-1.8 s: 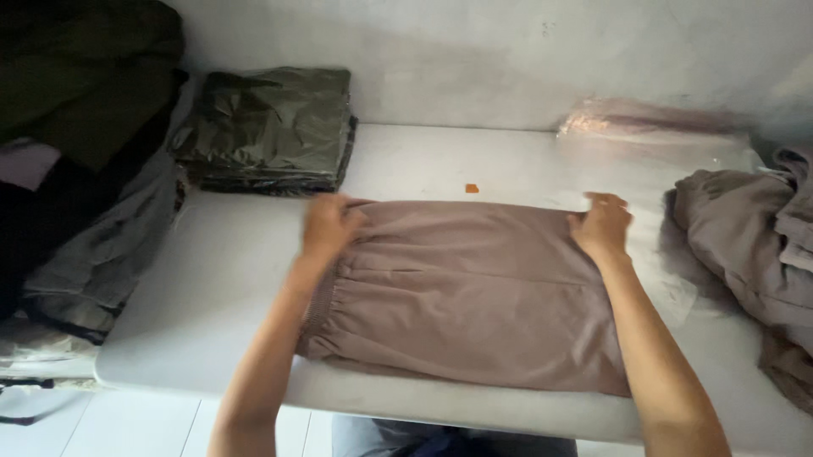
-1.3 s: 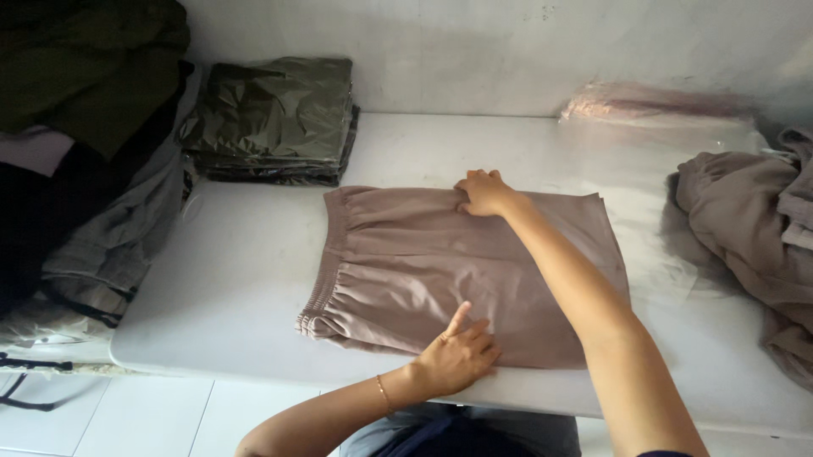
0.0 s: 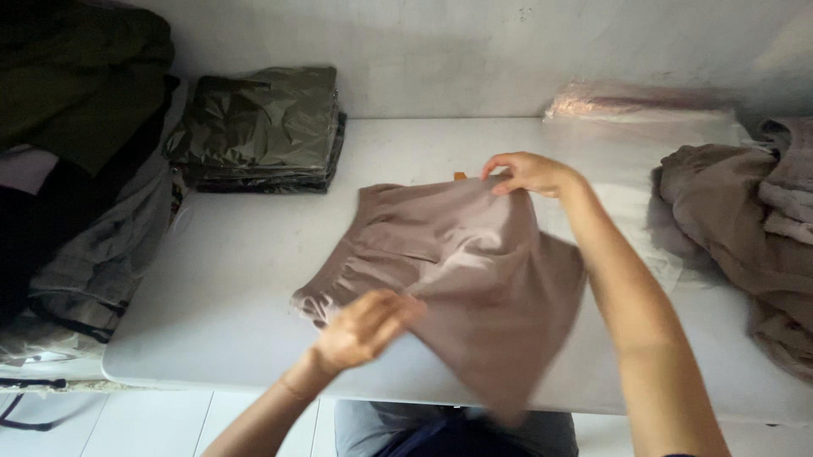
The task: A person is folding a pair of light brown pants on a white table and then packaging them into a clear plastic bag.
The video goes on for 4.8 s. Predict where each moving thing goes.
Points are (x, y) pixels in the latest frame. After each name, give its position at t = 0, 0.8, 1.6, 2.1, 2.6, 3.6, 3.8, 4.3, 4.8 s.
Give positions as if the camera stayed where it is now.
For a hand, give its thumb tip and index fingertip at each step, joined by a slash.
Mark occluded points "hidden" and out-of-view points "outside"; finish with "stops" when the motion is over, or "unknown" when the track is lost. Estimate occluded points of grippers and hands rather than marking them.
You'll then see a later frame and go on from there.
light brown pants: (457, 273) (461, 211) (460, 268) (462, 272) (462, 277) (463, 288) stops
left hand: (401, 332)/(414, 324) (327, 154)/(343, 153) (348, 338)/(368, 351) (386, 292)/(367, 299) (367, 328)/(355, 332) (401, 228)/(382, 222) (410, 231)/(390, 237) (394, 236)/(375, 224) (426, 259)/(410, 228)
right hand: (495, 201)/(485, 188) (583, 170)/(591, 155) (561, 343)/(555, 339) (541, 283)/(560, 283) (551, 313)/(566, 303) (515, 225)/(536, 216) (513, 225)/(528, 220) (513, 230)/(522, 216) (489, 255)/(490, 226)

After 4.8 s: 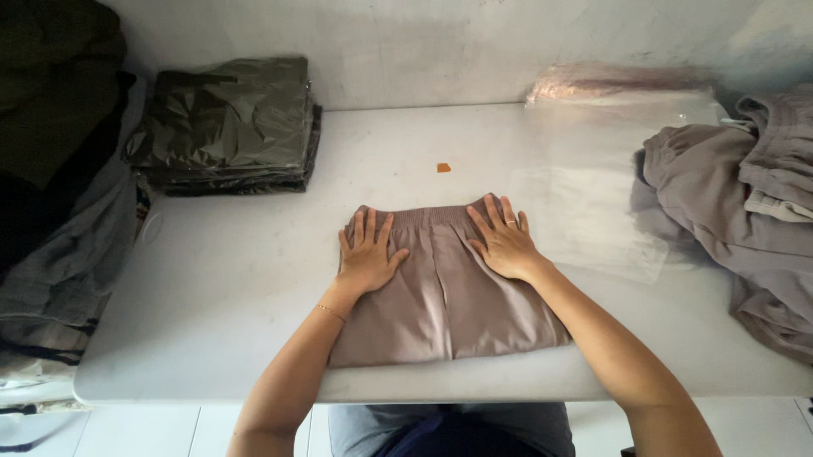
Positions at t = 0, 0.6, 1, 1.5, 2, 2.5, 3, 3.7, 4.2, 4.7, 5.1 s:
light brown pants: (443, 286) (442, 284) (443, 284) (444, 268) stops
clear plastic bag: hidden hidden hidden hidden (600, 195) (575, 198) (472, 252) (389, 296) (372, 297) (392, 288) (396, 255)
left hand: (407, 255)/(390, 224) (385, 248)/(364, 221) (365, 243)/(336, 221) (365, 243)/(359, 214) (368, 246)/(356, 219) (432, 261)/(437, 248) (412, 241)/(420, 243) (353, 222)/(361, 211) (312, 247)/(305, 219) (334, 259)/(293, 218) (307, 213)/(299, 214)
right hand: (471, 247)/(471, 218) (480, 239)/(488, 210) (487, 241)/(516, 211) (522, 210)/(536, 191) (556, 198)/(558, 187) (551, 186)/(541, 196) (444, 315)/(432, 279) (471, 271)/(481, 237) (461, 283)/(469, 274) (491, 229)/(494, 230) (466, 217)/(472, 206)

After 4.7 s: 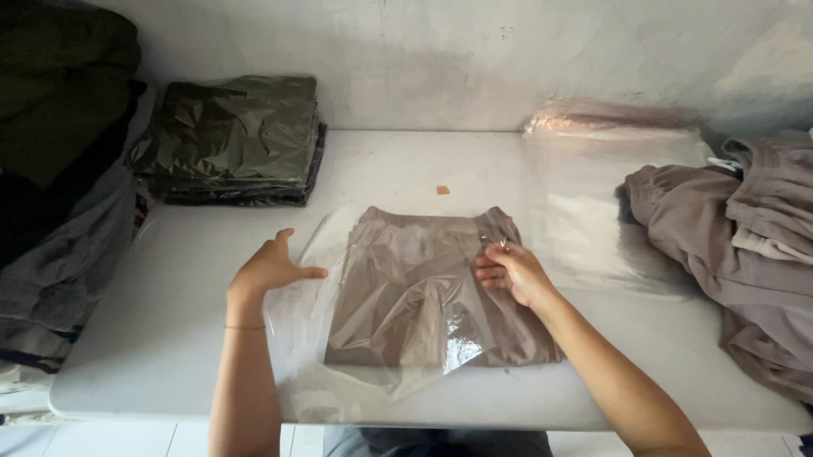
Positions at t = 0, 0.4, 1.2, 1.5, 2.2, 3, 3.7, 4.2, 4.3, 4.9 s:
light brown pants: (440, 292) (440, 292) (440, 292) (440, 292) (437, 290) (477, 297) (482, 291) (488, 291) (491, 291) (523, 271)
clear plastic bag: (387, 311) (393, 278) (392, 308) (374, 301) (328, 289) (281, 280) (281, 280) (281, 280) (278, 282) (330, 292)
left hand: (331, 280)/(291, 236) (307, 232)/(298, 233) (287, 386)/(289, 398) (331, 380)/(332, 357) (397, 345)/(398, 326) (411, 327)/(375, 319) (501, 346)/(506, 327) (411, 294)/(402, 292) (393, 280)/(385, 272) (447, 310)/(442, 304)
right hand: (488, 257)/(490, 257) (464, 244)/(469, 233) (499, 287)/(498, 297) (489, 276)/(475, 285) (486, 282)/(518, 255) (531, 291)/(555, 267) (438, 302)/(480, 298) (473, 288)/(483, 287) (483, 287)/(493, 285) (538, 272)/(524, 262)

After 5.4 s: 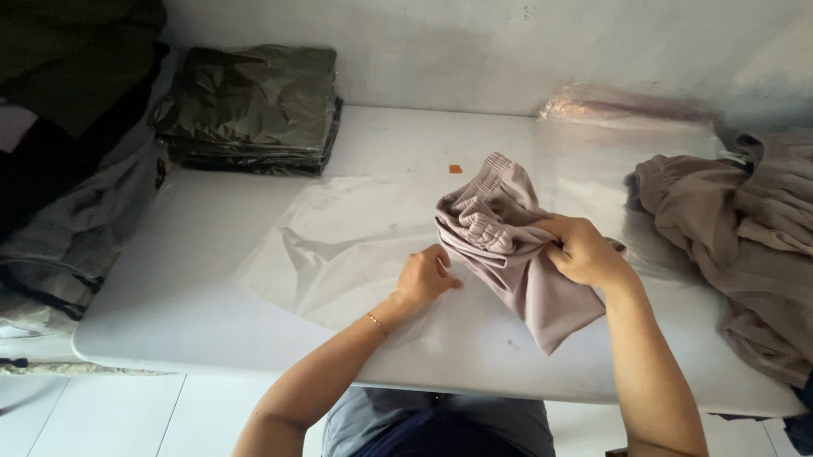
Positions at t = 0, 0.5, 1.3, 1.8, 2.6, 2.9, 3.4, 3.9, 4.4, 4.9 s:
light brown pants: (523, 248) (508, 278) (510, 284) (504, 299) (487, 279) (464, 269) (461, 282) (442, 267) (434, 263) (461, 283)
clear plastic bag: (349, 264) (333, 259) (360, 266) (375, 245) (376, 253) (370, 254) (355, 254) (370, 239) (356, 237) (370, 231)
left hand: (461, 292)/(447, 275) (415, 251)/(418, 246) (445, 291)/(449, 261) (438, 258)/(471, 230) (498, 372)/(478, 350) (500, 371)/(480, 349) (427, 205)/(426, 207) (499, 310)/(504, 299) (431, 332)/(434, 333) (443, 294)/(438, 261)
right hand: (543, 252)/(521, 243) (511, 275)/(493, 268) (527, 288)/(499, 279) (498, 291)/(486, 293) (482, 275)/(467, 275) (458, 268)/(445, 257) (450, 285)/(436, 276) (420, 267)/(410, 266) (418, 257)/(400, 250) (448, 278)/(445, 280)

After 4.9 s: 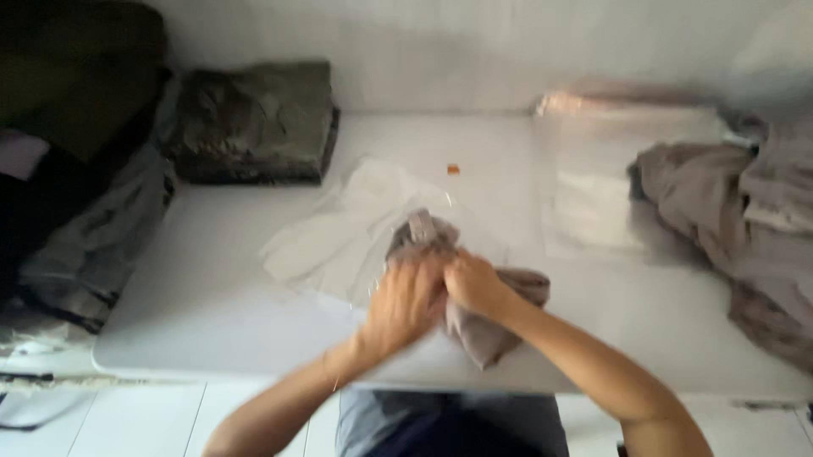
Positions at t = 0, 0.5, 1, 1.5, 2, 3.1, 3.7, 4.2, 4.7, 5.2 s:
light brown pants: (464, 288) (477, 288) (479, 283) (462, 291) (454, 272) (434, 270) (437, 285) (421, 264) (437, 282) (438, 286)
clear plastic bag: (368, 241) (370, 237) (374, 247) (378, 253) (367, 251) (364, 243) (393, 238) (415, 237) (432, 262) (435, 265)
left hand: (442, 300)/(435, 267) (430, 246)/(423, 247) (432, 253)/(433, 253) (499, 424)/(482, 413) (498, 398)/(501, 358) (449, 325)/(445, 300) (471, 284)/(442, 258) (440, 265)/(433, 233) (448, 349)/(448, 320) (387, 315)/(364, 278)
right hand: (450, 284)/(448, 286) (466, 264)/(458, 252) (428, 349)/(408, 316) (514, 388)/(481, 321) (494, 300)/(481, 286) (458, 327)/(434, 295) (499, 267)/(498, 268) (517, 299)/(510, 300) (534, 330)/(537, 291) (438, 380)/(429, 344)

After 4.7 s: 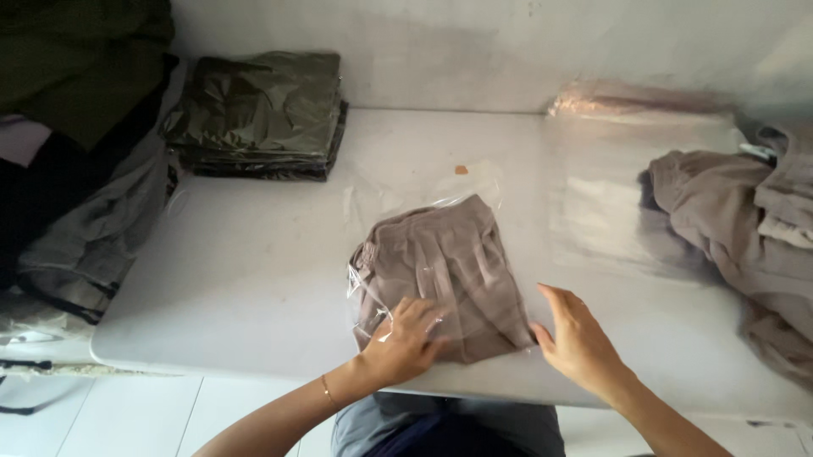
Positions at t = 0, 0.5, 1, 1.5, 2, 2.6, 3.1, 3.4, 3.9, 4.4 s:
light brown pants: (440, 282) (440, 286) (432, 260) (439, 260) (449, 265) (436, 262) stops
clear plastic bag: (434, 260) (438, 263) (431, 250) (434, 265) (450, 277) (451, 282) (448, 291) (448, 285) stops
left hand: (448, 351)/(449, 321) (387, 314)/(365, 275) (354, 302)/(356, 296) (416, 365)/(410, 342) (465, 349)/(476, 339) (484, 373)/(487, 354) (447, 434)/(472, 397) (444, 401)/(446, 395) (441, 390)/(446, 384) (450, 386)/(456, 382)
right hand: (536, 333)/(541, 294) (437, 382)/(430, 345) (417, 315)/(416, 278) (472, 309)/(451, 288) (394, 302)/(377, 272) (378, 286)/(365, 256) (453, 302)/(445, 263) (454, 347)/(440, 296) (498, 316)/(466, 284) (464, 347)/(438, 316)

